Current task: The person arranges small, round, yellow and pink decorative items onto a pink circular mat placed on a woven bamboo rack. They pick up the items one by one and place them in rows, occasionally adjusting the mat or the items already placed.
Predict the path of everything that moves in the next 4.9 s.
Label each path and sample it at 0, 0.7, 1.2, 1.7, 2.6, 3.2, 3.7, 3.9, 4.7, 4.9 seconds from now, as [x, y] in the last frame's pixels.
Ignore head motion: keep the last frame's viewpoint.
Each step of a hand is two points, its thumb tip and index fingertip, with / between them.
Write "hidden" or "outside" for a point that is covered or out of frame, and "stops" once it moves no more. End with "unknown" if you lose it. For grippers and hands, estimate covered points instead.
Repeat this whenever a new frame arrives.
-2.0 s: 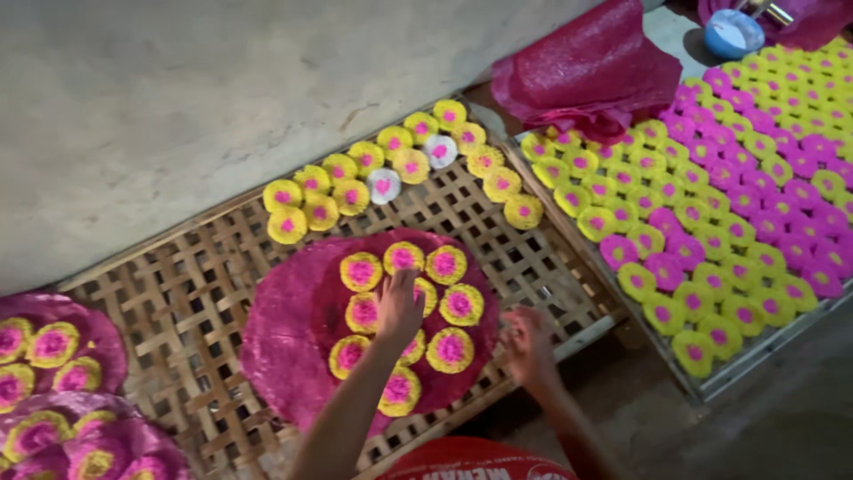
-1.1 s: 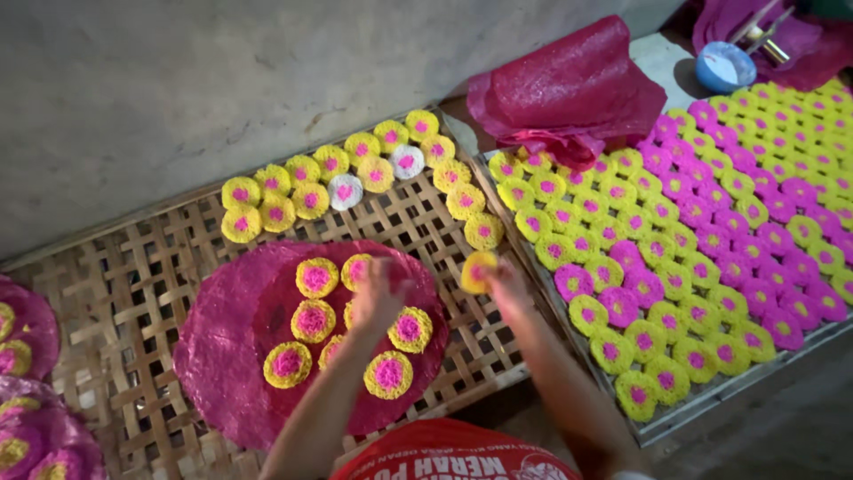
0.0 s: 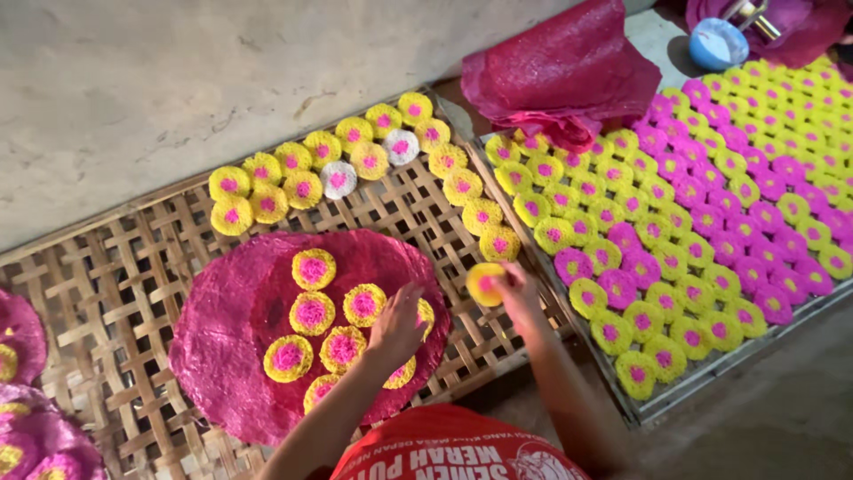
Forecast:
yellow cracker with pink center: [488, 284] [511, 274] stops
yellow cracker with pink center: [421, 317] [425, 317] [523, 309] [527, 309] stops
yellow cracker with pink center: [364, 304] [364, 304] [364, 303] [367, 301] [408, 178] [402, 174] stops
yellow cracker with pink center: [313, 268] [313, 268] [313, 268] [313, 268] [323, 276] [357, 251] [432, 206] [426, 203] [419, 201] [419, 201]
yellow cracker with pink center: [312, 313] [312, 313] [312, 313] [312, 313] [312, 313] [312, 313] [316, 317] [317, 319] [444, 237] [445, 233]
left hand: [428, 319]/[422, 289] [433, 325]/[421, 306] [369, 308]/[353, 277] [371, 302]/[362, 296] [319, 280]/[302, 273] [364, 262]/[347, 248] [312, 322]/[296, 302] [315, 318]/[299, 303] [354, 354]/[346, 326] [338, 358]/[334, 340]
right hand: [487, 278]/[491, 264] [482, 303]/[483, 292] [534, 310]/[538, 291] [531, 310]/[539, 282] [412, 174]/[419, 155] [373, 244]/[366, 252] [436, 203]/[439, 182] [439, 204]/[437, 175] [444, 238]/[454, 220] [453, 231]/[453, 208]

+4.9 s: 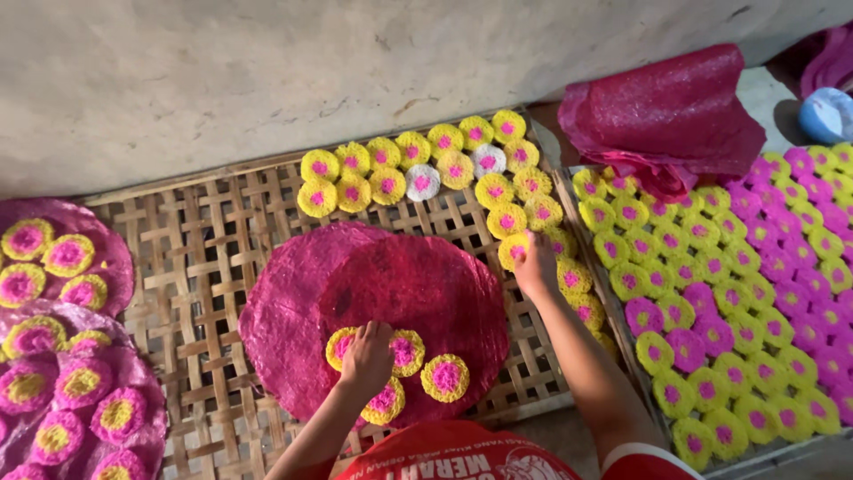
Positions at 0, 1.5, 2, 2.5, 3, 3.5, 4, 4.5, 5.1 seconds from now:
yellow cracker with pink center: [403, 352] [531, 285] stops
yellow cracker with pink center: [445, 377] [463, 374] [535, 321] [544, 320] stops
yellow cracker with pink center: [344, 349] [344, 349] [364, 343] [350, 351] [392, 383] [536, 363] [555, 366] stops
yellow cracker with pink center: [381, 399] [381, 399] [381, 399] [381, 399] [381, 399] [381, 399] [381, 398] [383, 404] [454, 222]
dark red round plastic mat: [411, 324] [411, 324] [411, 324] [411, 324] [411, 324] [411, 324] [384, 316] [365, 314] [343, 344]
magenta round plastic mat: [293, 320] [293, 320] [293, 320] [293, 320] [293, 320] [293, 320] [293, 320] [293, 320] [324, 331]
left hand: [390, 351]/[389, 333] [474, 387]/[463, 361] [368, 351]/[354, 319] [347, 350]/[336, 326] [402, 390]/[384, 366] [333, 389]/[299, 362] [343, 371]/[347, 363] [327, 384]/[350, 375] [273, 387]/[250, 370]
right hand: [520, 250]/[527, 229] [502, 371]/[487, 372] [543, 325]/[549, 311] [550, 326]/[560, 306] [400, 363]/[385, 377] [540, 369]/[549, 346] [465, 384]/[464, 367] [397, 386]/[390, 385] [458, 222]/[462, 208]

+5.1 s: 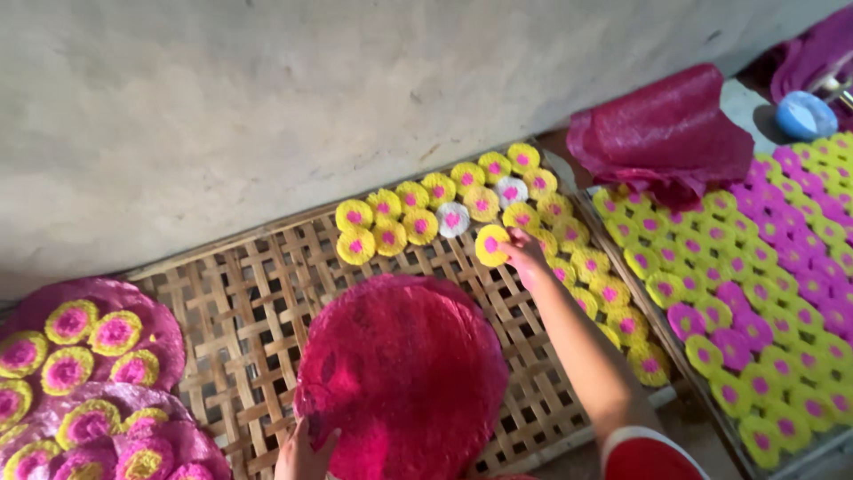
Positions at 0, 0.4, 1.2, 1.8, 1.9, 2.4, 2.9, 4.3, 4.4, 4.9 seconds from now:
yellow cracker with pink center: [493, 245] [486, 227] [494, 222] stops
dark red round plastic mat: [403, 376] [399, 367] [535, 244] [713, 85] [657, 110] [671, 121] hidden hidden hidden hidden
magenta round plastic mat: [380, 367] [380, 359] [512, 245] [718, 76] [688, 92] [671, 113] stops
pink round plastic mat: [107, 447] [107, 447] [107, 447] [107, 447] [107, 447] [107, 447] outside [148, 452] [147, 453] [123, 454]
pink cracker with yellow center: hidden hidden hidden hidden hidden hidden [163, 452] [158, 378] [161, 377] [154, 386]
pink cracker with yellow center: hidden hidden hidden hidden hidden hidden [97, 471] [105, 386] [106, 386] [102, 392]
pink cracker with yellow center: hidden hidden hidden hidden hidden hidden outside [137, 433] [140, 432] [131, 442]
pink cracker with yellow center: hidden hidden hidden hidden hidden hidden [210, 476] [191, 408] [192, 408] [183, 416]
pink cracker with yellow center: hidden hidden hidden hidden hidden hidden outside [202, 463] [204, 464] [191, 477]
pink cracker with yellow center: hidden hidden hidden hidden hidden hidden outside [37, 450] stops
left hand: [334, 431]/[308, 416] [328, 413]/[290, 394] [299, 343]/[304, 333] [373, 372]/[359, 358] [379, 376]/[359, 366] [403, 394]/[375, 380] outside outside outside unknown
right hand: [497, 244]/[498, 232] [492, 225]/[497, 206] [581, 194]/[584, 195] [729, 59]/[729, 55] [690, 128]/[680, 94] [615, 155]/[615, 134] [397, 336]/[380, 328] [204, 392]/[215, 367] [202, 389]/[220, 362] [187, 399]/[210, 379]

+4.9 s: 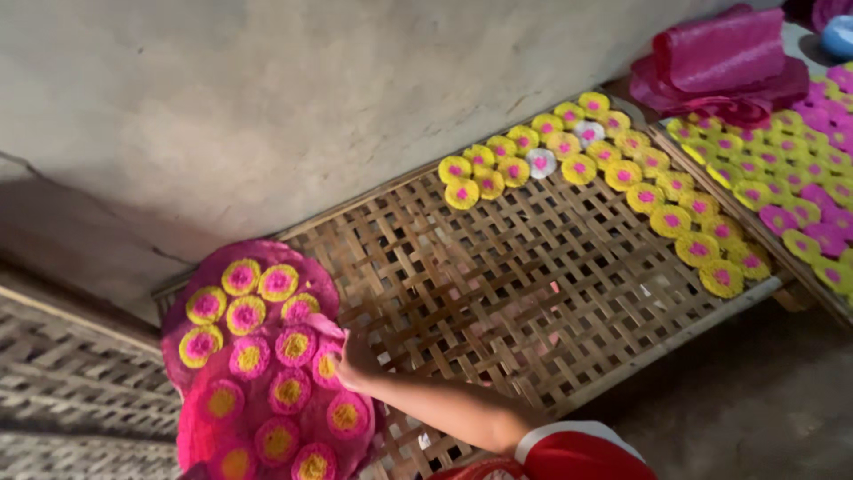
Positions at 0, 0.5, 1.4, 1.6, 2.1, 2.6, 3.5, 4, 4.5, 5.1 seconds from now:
pink round plastic mat: [277, 407] [278, 401] [510, 296] stops
pink cracker with yellow center: [296, 345] [285, 355] [531, 254] [533, 256] [592, 212] [593, 195] [599, 187] stops
pink cracker with yellow center: [249, 356] [248, 361] [486, 244] [486, 244] [491, 244] [490, 249] [614, 217] [618, 208] stops
pink cracker with yellow center: [289, 391] [286, 399] [527, 282] [527, 282] [527, 282] [527, 282] [515, 290] [605, 263] [634, 234] [639, 229]
pink cracker with yellow center: [329, 365] [321, 378] [572, 280] [572, 280] [572, 280] [572, 280] [572, 280] [581, 271] [563, 282] [641, 262]
pink cracker with yellow center: [346, 416] [340, 432] [567, 325] [567, 325] [567, 325] [567, 325] [567, 325] [567, 325] [567, 325] [576, 312]
pink cracker with yellow center: [221, 401] [223, 397] [477, 247] stops
pink cracker with yellow center: [235, 461] [320, 399] [452, 302] stops
pink cracker with yellow center: [277, 441] [279, 440] [500, 300] stops
pink cracker with yellow center: [313, 464] [388, 421] [517, 346] stops
right hand: [328, 352]/[342, 335] [326, 361]/[327, 355] [622, 284]/[620, 275] [598, 277]/[589, 274] [590, 207]/[587, 203] [595, 195]/[596, 173] [617, 219]/[625, 196] [609, 256]/[596, 256] [640, 230]/[642, 220] [645, 261]/[636, 254]

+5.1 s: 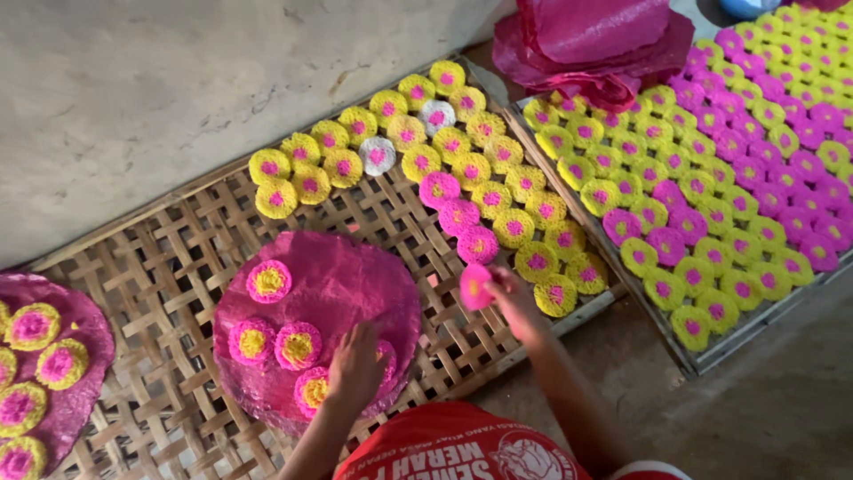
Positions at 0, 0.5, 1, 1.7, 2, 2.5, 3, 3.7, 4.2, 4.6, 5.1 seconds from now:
pink cracker with yellow center: [476, 287] [500, 276] [494, 284] stops
pink cracker with yellow center: [380, 360] [375, 359] [497, 319] [509, 324] stops
pink cracker with yellow center: [269, 280] [269, 280] [269, 280] [266, 274] [361, 287] [394, 188] [384, 189] stops
pink cracker with yellow center: [251, 341] [251, 341] [251, 341] [251, 341] [251, 341] [252, 346] [251, 371] [411, 215] stops
pink cracker with yellow center: [297, 345] [297, 345] [297, 345] [297, 345] [297, 345] [297, 345] [297, 345] [303, 351] [305, 351] [349, 322] [394, 300]
left hand: [392, 355]/[385, 329] [375, 357]/[365, 340] [343, 310]/[330, 293] [288, 270]/[268, 256] [361, 309]/[341, 281] [250, 351]/[234, 330] [264, 367]/[260, 362] [295, 348]/[274, 332] [303, 353]/[289, 339] [356, 335]/[337, 317] [322, 393]/[306, 364]
right hand: [483, 284]/[481, 270] [502, 283]/[515, 259] [497, 318]/[500, 307] [471, 307]/[475, 287] [375, 274]/[369, 266] [395, 183]/[402, 167] [326, 285]/[327, 297] [413, 209]/[417, 188] [413, 210]/[416, 189] [371, 302]/[364, 313] [402, 293]/[401, 276]

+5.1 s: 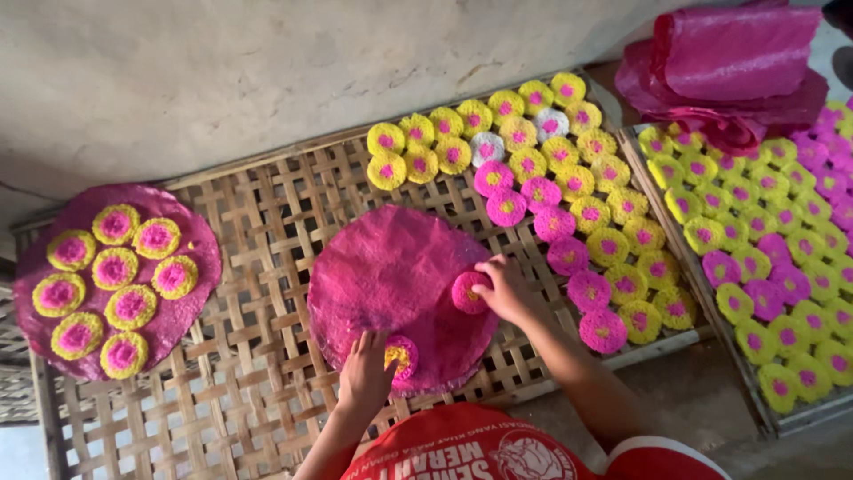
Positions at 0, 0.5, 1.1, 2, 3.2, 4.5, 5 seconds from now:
pink round plastic mat: [404, 300] [404, 300] [404, 300] [237, 355] [227, 376] stops
pink cracker with yellow center: [471, 292] [518, 245] [521, 236] stops
pink cracker with yellow center: [396, 357] [400, 383] [495, 291] [533, 268] stops
yellow cracker with pink center: hidden hidden hidden [457, 280] [541, 297] [553, 297] [553, 297]
yellow cracker with pink center: hidden hidden hidden [428, 247] [434, 248] [571, 333] [566, 342]
yellow cracker with pink center: hidden hidden hidden [436, 317] [436, 317] [441, 312] [471, 341]
left hand: [396, 364]/[386, 333] [402, 377]/[396, 363] [406, 300]/[395, 285] [150, 407]/[112, 407] [430, 260]/[421, 227] [434, 302]/[431, 282] [478, 349]/[467, 323]
right hand: [479, 287]/[482, 270] [522, 241]/[528, 233] [501, 281]/[493, 278] [484, 265]/[492, 249] [547, 300]/[559, 284] [577, 336]/[589, 319] [482, 329]/[469, 328]

